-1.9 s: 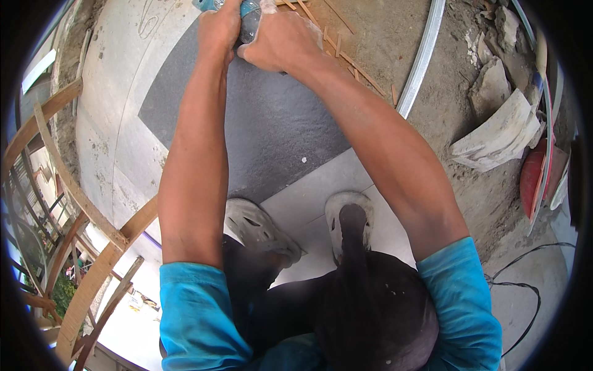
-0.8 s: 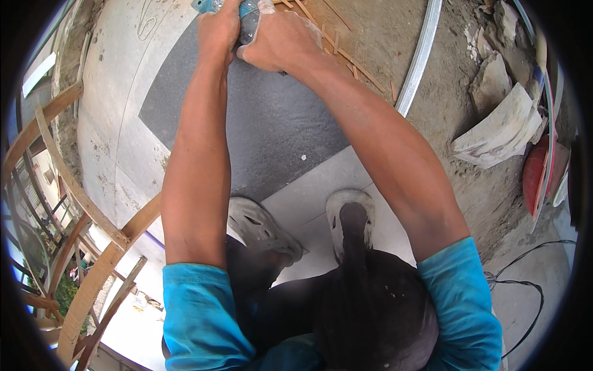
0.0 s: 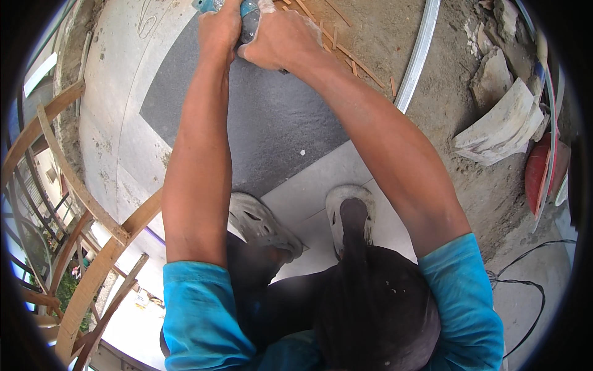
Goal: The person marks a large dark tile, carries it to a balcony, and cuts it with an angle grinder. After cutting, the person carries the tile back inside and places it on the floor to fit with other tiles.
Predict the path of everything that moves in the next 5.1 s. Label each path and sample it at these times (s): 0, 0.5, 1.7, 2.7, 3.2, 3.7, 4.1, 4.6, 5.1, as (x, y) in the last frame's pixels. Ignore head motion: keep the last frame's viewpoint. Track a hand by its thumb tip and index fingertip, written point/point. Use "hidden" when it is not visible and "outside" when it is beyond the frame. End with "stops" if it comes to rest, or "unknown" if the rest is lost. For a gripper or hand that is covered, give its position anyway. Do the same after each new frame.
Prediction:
teal angle grinder: (237, 12) (239, 13) (244, 13) (247, 16) (249, 18) (251, 19) (253, 20) (254, 22) (257, 23)
left hand: outside/(241, 3) outside/(242, 5) outside/(243, 13) outside/(248, 11) outside/(253, 13) outside/(254, 14) (253, 0)/(255, 17) (254, 2)/(255, 17) (261, 8)/(251, 20)
right hand: (251, 50)/(270, 33) (257, 53)/(271, 19) (252, 54)/(274, 20) (258, 59)/(275, 21) (265, 59)/(277, 26) (263, 61)/(279, 21) (259, 63)/(280, 27) (263, 66)/(283, 21) (266, 69)/(286, 24)

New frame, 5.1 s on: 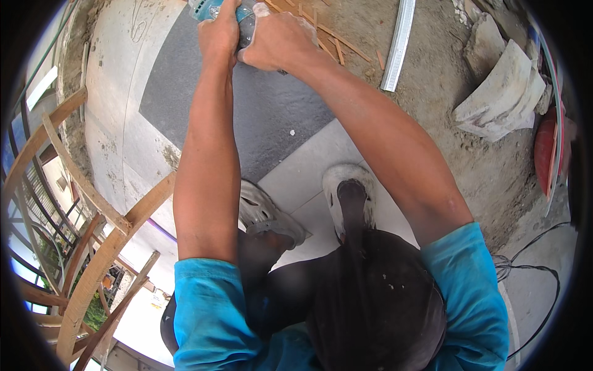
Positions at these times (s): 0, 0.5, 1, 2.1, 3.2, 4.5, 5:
teal angle grinder: (237, 14) (240, 15) (242, 17) (248, 21) (255, 23) (262, 29) (265, 33)
left hand: outside/(233, 12) outside/(240, 14) outside/(245, 15) (245, 3)/(250, 17) (251, 6)/(256, 22) (258, 11)/(261, 31) (260, 14)/(265, 34)
right hand: (249, 54)/(266, 11) (251, 54)/(266, 11) (254, 57)/(268, 15) (266, 62)/(275, 27) (267, 67)/(279, 22) (274, 72)/(286, 29) (282, 76)/(290, 40)

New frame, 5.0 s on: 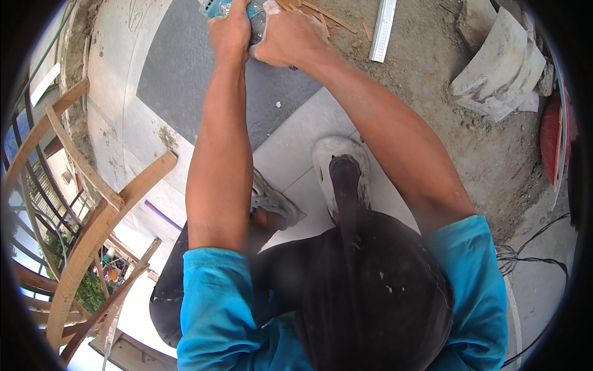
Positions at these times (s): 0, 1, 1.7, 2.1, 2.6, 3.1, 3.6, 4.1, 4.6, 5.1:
teal angle grinder: (249, 11) (254, 17) (262, 15) (264, 17) (265, 19) (267, 22) (270, 24) (270, 25) (275, 28) (278, 29)
left hand: outside/(250, 14) (254, 3)/(249, 16) (260, 3)/(253, 17) (261, 5)/(257, 17) (264, 7)/(259, 19) (267, 9)/(261, 22) (270, 9)/(264, 28) (270, 11)/(265, 32) (277, 14)/(271, 33) (278, 15)/(271, 43)
right hand: (266, 49)/(275, 17) (270, 58)/(279, 22) (278, 58)/(287, 23) (281, 59)/(290, 23) (280, 61)/(291, 26) (280, 63)/(293, 28) (284, 67)/(296, 24) (285, 70)/(299, 28) (289, 72)/(302, 31) (292, 73)/(304, 32)

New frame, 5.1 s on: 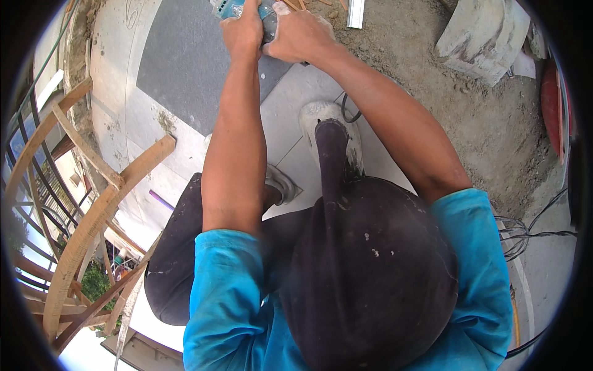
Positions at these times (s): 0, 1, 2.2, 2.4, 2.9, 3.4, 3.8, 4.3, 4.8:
teal angle grinder: (257, 10) (263, 15) (271, 18) (272, 20) (275, 22) (280, 24) (284, 28) (286, 30) (290, 33)
left hand: outside/(254, 24) (260, 2)/(254, 26) (268, 7)/(258, 27) (268, 8)/(258, 27) (271, 9)/(266, 27) (277, 11)/(279, 30) (281, 13)/(278, 32) (281, 15)/(274, 35) (286, 17)/(279, 30)
right hand: (273, 46)/(281, 10) (280, 50)/(288, 16) (289, 58)/(295, 19) (289, 60)/(296, 21) (291, 64)/(300, 25) (294, 66)/(303, 30) (296, 68)/(306, 30) (299, 57)/(315, 33) (303, 62)/(318, 34)

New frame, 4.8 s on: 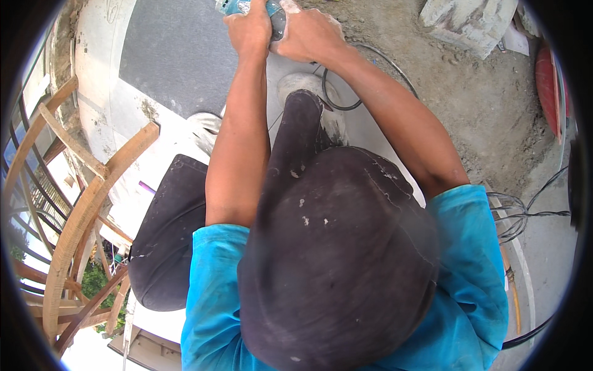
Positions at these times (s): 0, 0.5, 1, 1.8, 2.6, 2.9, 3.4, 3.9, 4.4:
teal angle grinder: (266, 8) (270, 11) (274, 12) (281, 16) (287, 20) (290, 21) (294, 23) (298, 25) (300, 26)
left hand: outside/(256, 7) outside/(260, 12) outside/(261, 14) outside/(269, 15) (279, 4)/(265, 25) (284, 5)/(268, 24) (287, 9)/(274, 25) (293, 11)/(273, 27) (297, 12)/(273, 30)
right hand: (278, 34)/(294, 6) (281, 37)/(297, 9) (285, 39)/(299, 11) (290, 40)/(306, 12) (296, 56)/(302, 16) (299, 59)/(303, 20) (299, 62)/(314, 41) (312, 63)/(319, 26) (313, 65)/(323, 26)

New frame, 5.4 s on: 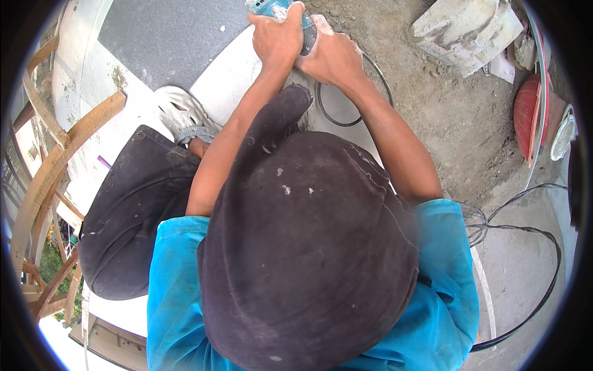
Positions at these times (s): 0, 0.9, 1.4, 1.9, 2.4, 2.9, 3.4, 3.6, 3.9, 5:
teal angle grinder: (293, 15) (293, 17) (287, 12) outside (434, 8) (475, 105) (467, 108) (467, 109) (471, 111) hidden
left hand: (297, 4)/(264, 18) (306, 11)/(261, 22) (311, 14)/(263, 21) (354, 67)/(330, 21) (356, 71)/(356, 34) (314, 33)/(318, 18) (269, 17)/(269, 8) (236, 16)/(232, 11) (181, 39)/(166, 45) (176, 64)/(170, 90)
right hand: (300, 54)/(318, 20) (299, 59)/(323, 24) (299, 60)/(323, 25) (341, 11)/outside (386, 29)/(406, 23) (446, 102)/(465, 124) (445, 94)/(461, 123) (446, 93)/(461, 125) (453, 96)/(462, 127) (291, 5)/(298, 5)

